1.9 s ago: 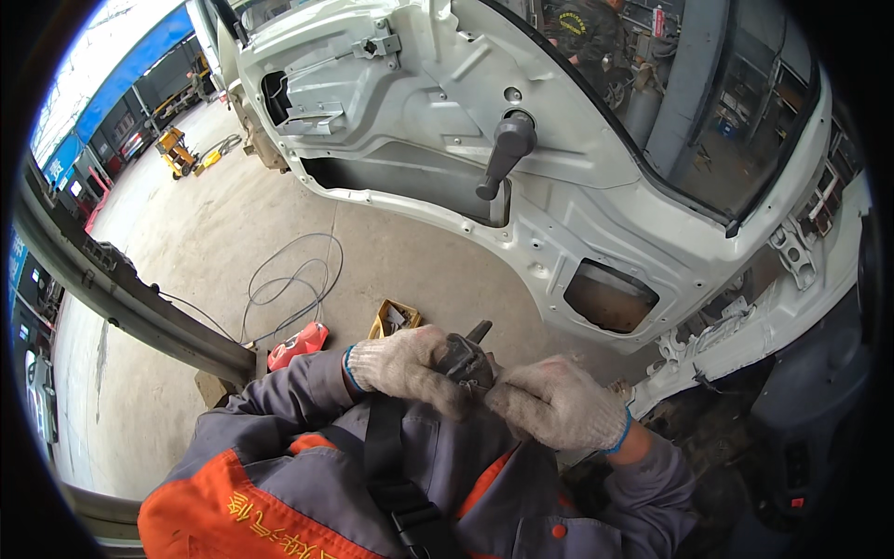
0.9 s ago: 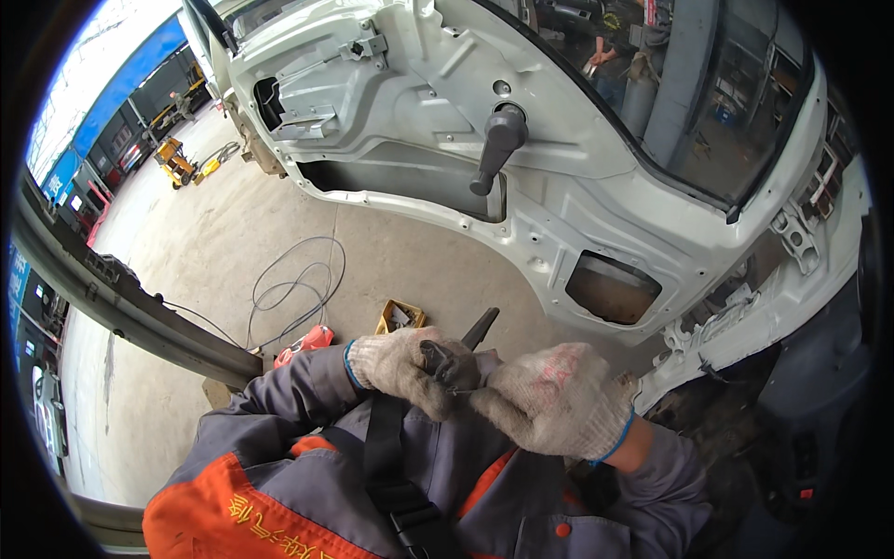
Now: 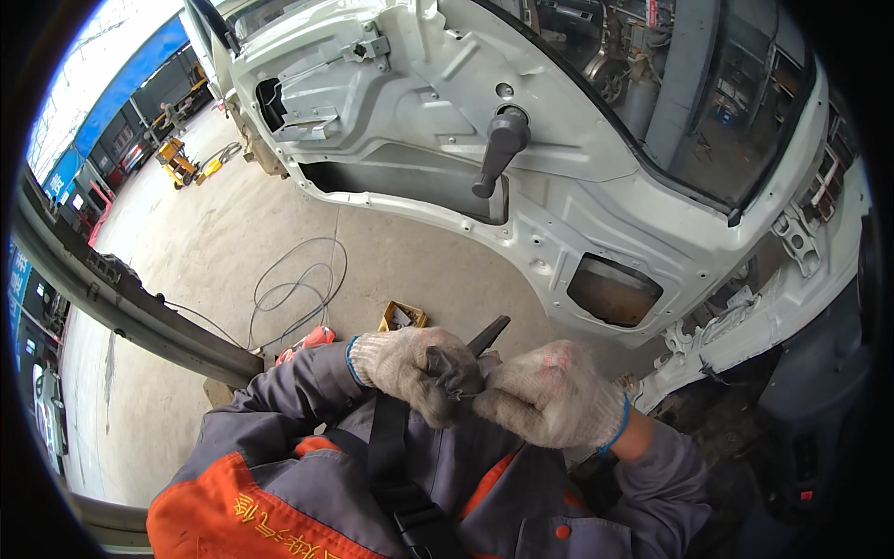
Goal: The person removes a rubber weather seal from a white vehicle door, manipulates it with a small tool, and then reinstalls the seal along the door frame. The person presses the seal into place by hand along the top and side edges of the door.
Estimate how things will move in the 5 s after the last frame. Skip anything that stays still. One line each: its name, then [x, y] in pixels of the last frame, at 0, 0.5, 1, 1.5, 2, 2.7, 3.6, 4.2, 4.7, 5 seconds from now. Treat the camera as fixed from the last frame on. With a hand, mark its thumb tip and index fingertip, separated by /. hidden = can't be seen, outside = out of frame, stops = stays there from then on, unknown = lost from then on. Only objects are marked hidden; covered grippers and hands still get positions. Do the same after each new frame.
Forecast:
long black rubber weather seal: [462, 362] [458, 360] [455, 360] [460, 355] [457, 354] [450, 340] [468, 304] [485, 288] [426, 229] [407, 205]
thin metal pick tool: [471, 395] [467, 392] [469, 390] [470, 384] [471, 380] [473, 374] [495, 341] [520, 289] [495, 240] [482, 214]
small brass seal clip: [455, 394] [451, 388] [450, 387] [460, 379] [455, 379] [456, 371] [501, 329] [532, 298] [485, 229] [456, 206]
left hand: [445, 416]/[451, 403] [439, 418]/[451, 397] [440, 417]/[454, 396] [447, 409]/[461, 389] [449, 410]/[463, 386] [454, 404]/[468, 381] [483, 348]/[483, 357] [477, 263]/[519, 305] [401, 203]/[457, 217] [387, 203]/[434, 192]
right hand: [478, 406]/[506, 400] [478, 402]/[501, 390] [473, 397]/[504, 390] [479, 391]/[499, 378] [478, 403]/[509, 397] [483, 389]/[519, 384] [486, 357]/[488, 322] [533, 300]/[538, 292] [483, 227]/[493, 217] [453, 202]/[458, 188]

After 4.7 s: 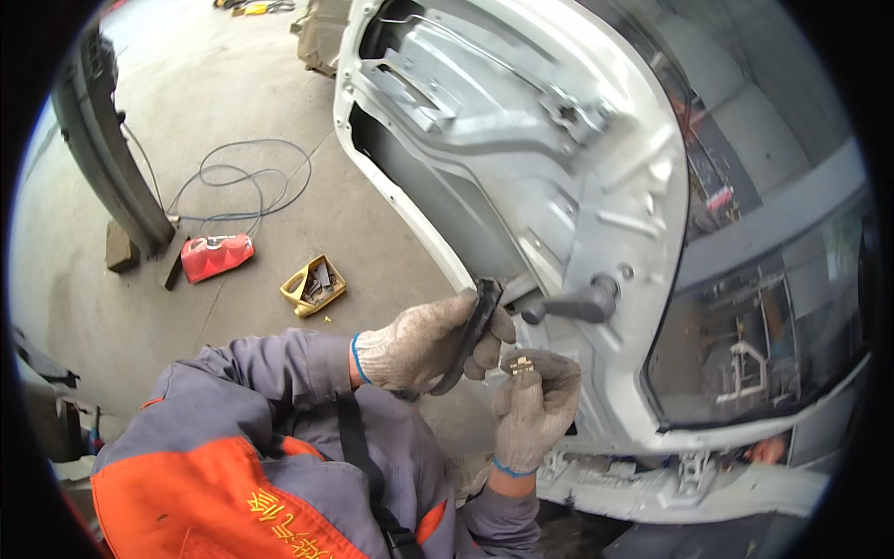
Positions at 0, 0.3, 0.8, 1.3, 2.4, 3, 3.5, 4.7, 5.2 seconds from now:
long black rubber weather seal: [474, 330] [466, 287] [451, 248] [401, 234] [269, 170] [251, 237] [238, 330] [251, 241] [222, 213]
thin metal pick tool: [522, 378] [525, 347] [529, 296] [468, 286] hidden [416, 287] hidden [338, 320] hidden
small brass seal clip: [521, 366] [506, 321] [477, 268] hidden [380, 274] [361, 260] hidden [303, 318] [274, 331]
left hand: [469, 291]/[504, 335] [454, 276]/[494, 287] [443, 257]/[474, 258] [376, 236]/[425, 247] [281, 77]/[323, 84] [307, 201]/[338, 219] [297, 353]/[309, 369] [279, 248]/[300, 251] [241, 228]/[264, 236]
right hand: [523, 366]/[532, 358] [509, 318]/[517, 302] [476, 278]/[494, 271] [413, 258]/[438, 255] [374, 281]/[395, 268] [363, 268]/[374, 247] [325, 324]/[322, 311] [303, 320]/[313, 315] [278, 344]/[280, 325]

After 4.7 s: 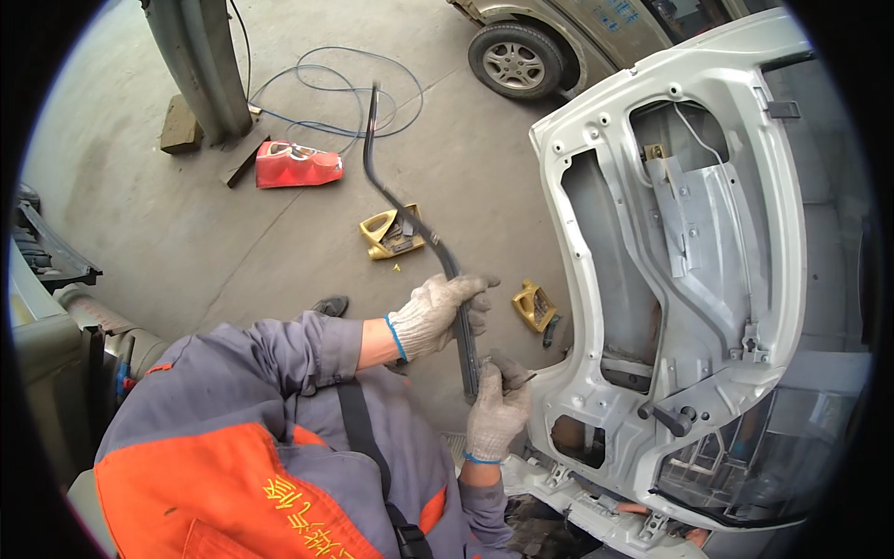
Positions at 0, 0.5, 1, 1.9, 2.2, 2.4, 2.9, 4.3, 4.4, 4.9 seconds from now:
long black rubber weather seal: [436, 249] [434, 225] [439, 227] [461, 265] [454, 287] [454, 293] [455, 301] [439, 310] stops
thin metal pick tool: [527, 379] hidden hidden hidden [481, 422] [473, 422] hidden hidden hidden hidden
small brass seal clip: [486, 361] [471, 380] [472, 386] [457, 418] [434, 434] [430, 438] [426, 443] [411, 458] stops
left hand: [480, 282]/[490, 283] [495, 292]/[501, 293] [502, 302]/[501, 306] [502, 338]/[489, 353] [481, 359]/[475, 365] [477, 365]/[474, 371] [478, 372]/[461, 381] [460, 405]/[471, 406] stops
right hand: [491, 367]/[494, 359] [474, 395]/[482, 379] [463, 400]/[478, 387] [462, 421]/[464, 419] [438, 434]/[441, 431] [433, 435]/[437, 426] [424, 446]/[417, 440] [400, 468]/[415, 455] [401, 466]/[417, 459] [393, 471]/[404, 453]

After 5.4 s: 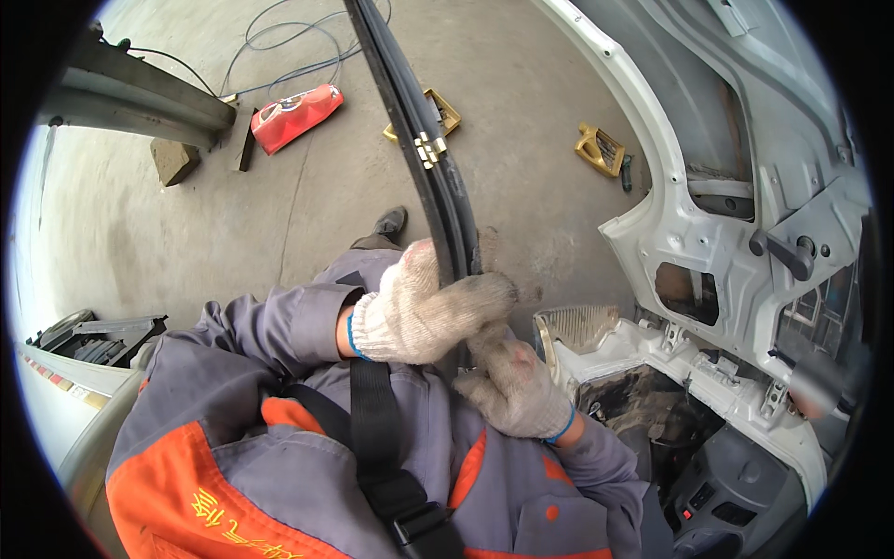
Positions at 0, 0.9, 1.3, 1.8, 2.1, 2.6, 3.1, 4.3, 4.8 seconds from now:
long black rubber weather seal: [434, 162] [452, 159] [464, 159] [466, 159] [442, 146] [405, 137] [393, 119] [348, 111] [381, 86]
small brass seal clip: [467, 372] hidden hidden hidden hidden [453, 346] [461, 342] [454, 321] [546, 325]
left hand: [490, 309]/[503, 296] [504, 286]/[512, 285] [496, 322]/[519, 290] [491, 313]/[522, 276] [499, 295]/[519, 259] [451, 183]/[472, 235] [437, 183]/[433, 261] [383, 134]/[434, 192] [430, 140]/[514, 143]
right hand: [459, 391]/[454, 343] [463, 382]/[458, 363] [452, 393]/[464, 374] [448, 377]/[448, 357] [450, 372]/[447, 348] [458, 380]/[466, 359] [440, 364]/[466, 363] [426, 356]/[456, 342] [537, 336]/[534, 333]

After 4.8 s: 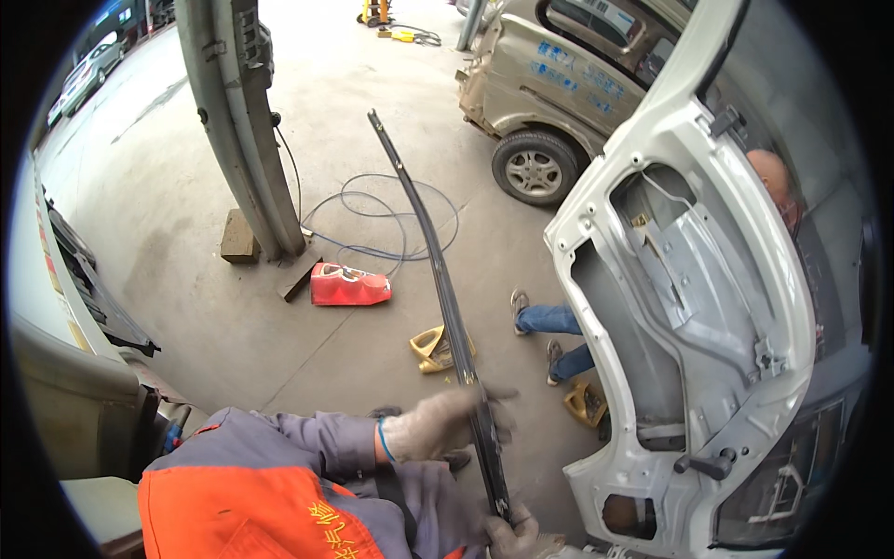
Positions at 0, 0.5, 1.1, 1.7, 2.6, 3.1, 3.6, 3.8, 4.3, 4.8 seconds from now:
long black rubber weather seal: [455, 335] [397, 259] [401, 251] [429, 188] [524, 297] [600, 417] [691, 415] [772, 380] [818, 298] [812, 281]
left hand: [476, 385]/[515, 396] [403, 264]/[431, 274] [410, 258]/[431, 270] [442, 206]/[451, 205] [569, 334]/[570, 341] [584, 339]/[580, 348] [699, 416]/[716, 386] [785, 346]/[777, 341] [825, 273]/[818, 292] [820, 290]/[811, 310]
right hand: [490, 517]/[488, 517] [512, 520]/[509, 514] [502, 492]/[501, 490] [477, 475]/[477, 475] [541, 460]/[577, 455] [572, 468]/[624, 469] [663, 494]/[697, 482] [723, 502]/[750, 493] [750, 478]/[765, 475] [752, 487]/[764, 486]

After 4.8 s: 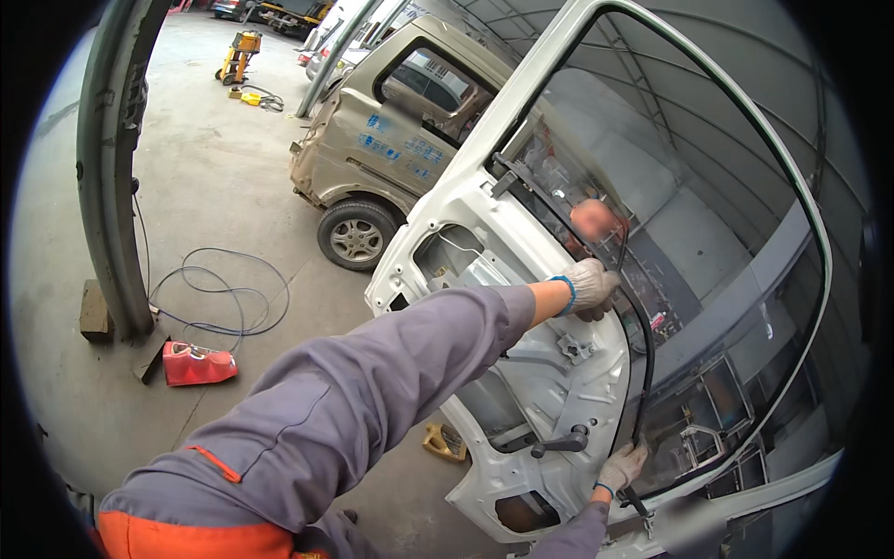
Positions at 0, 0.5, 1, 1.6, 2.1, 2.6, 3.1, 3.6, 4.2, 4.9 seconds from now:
long black rubber weather seal: [615, 277] [611, 276] [616, 298] [607, 294] [592, 270] [586, 265] [621, 314] [625, 334] stops
dark gray window crank handle: [562, 443] [562, 443] [562, 443] [562, 443] [562, 443] [562, 443] [562, 443] [556, 442] [560, 449] [582, 431]
left hand: [616, 281]/[611, 298] [563, 235]/[551, 217] [495, 172]/[499, 165] [498, 175]/[491, 161] [504, 175]/[499, 162] [491, 171]/[498, 150] [578, 280]/[596, 256] [601, 303]/[620, 289] stops
right hand: [630, 443]/[642, 438] [633, 451]/[647, 445] [624, 445]/[638, 440] [629, 437]/[648, 432] [598, 284]/[611, 264] [582, 279]/[598, 268] [575, 443]/[575, 454] [535, 438]/[523, 443] [550, 458]/[557, 466] [579, 377]/[569, 384]

